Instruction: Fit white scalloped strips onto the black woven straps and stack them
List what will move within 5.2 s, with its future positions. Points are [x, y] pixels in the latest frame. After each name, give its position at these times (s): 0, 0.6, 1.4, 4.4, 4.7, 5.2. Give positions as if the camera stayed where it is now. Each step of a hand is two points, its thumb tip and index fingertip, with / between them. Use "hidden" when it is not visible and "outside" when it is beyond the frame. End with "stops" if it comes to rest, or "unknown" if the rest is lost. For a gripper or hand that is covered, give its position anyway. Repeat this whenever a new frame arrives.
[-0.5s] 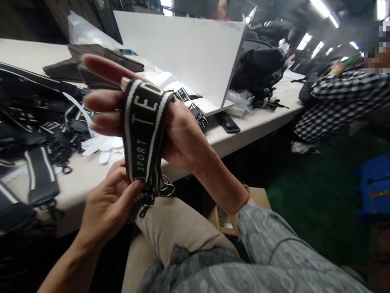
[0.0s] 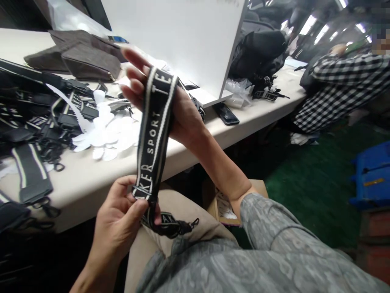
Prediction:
black woven Ted Baker strap: [155, 134] [149, 203] [149, 204] [131, 213] [154, 206] [157, 213]
white scalloped strip: hidden hidden hidden [147, 186] [159, 205] [164, 210]
left hand: [152, 195]/[145, 181] [144, 224]/[143, 209] [150, 190]/[134, 178] [130, 211]/[142, 208] [155, 211]/[155, 205] [160, 217]/[134, 206]
right hand: [158, 81]/[132, 62] [170, 214]/[164, 175] [149, 202]/[146, 202] [155, 194]/[161, 195] [163, 208]/[166, 205] [179, 212]/[168, 217]

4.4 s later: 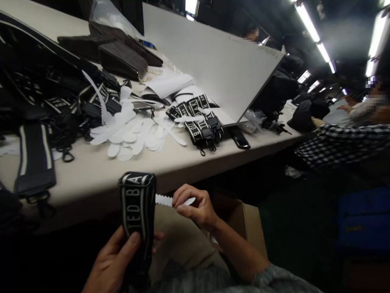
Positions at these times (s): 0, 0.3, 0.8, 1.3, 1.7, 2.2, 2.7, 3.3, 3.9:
black woven Ted Baker strap: [137, 228] [157, 222] [156, 230] [157, 229] [161, 234] [160, 244] [160, 243] [159, 238] [167, 226]
white scalloped strip: [166, 200] [166, 223] [169, 228] [160, 233] [151, 231] [150, 232] [147, 231] [150, 226] [157, 230]
left hand: [142, 226]/[147, 223] [161, 229]/[156, 219] [162, 236]/[131, 216] [162, 236]/[141, 214] [163, 244]/[155, 233] [148, 230]/[147, 234] [143, 228]/[144, 232] [148, 227]/[148, 228] [158, 227]/[154, 235]
right hand: [176, 212]/[178, 213] [172, 227]/[173, 223] [184, 234]/[173, 238] [176, 244]/[168, 248] [156, 232]/[151, 233] [152, 232]/[154, 235] [147, 229]/[155, 235] [150, 224]/[153, 225] [152, 239]/[159, 243]

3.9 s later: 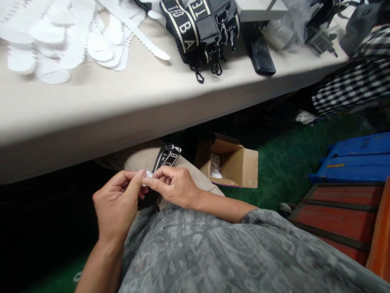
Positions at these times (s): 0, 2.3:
black woven Ted Baker strap: [160, 171] [179, 1]
white scalloped strip: [148, 175] outside
right hand: [142, 183]/[154, 185] outside

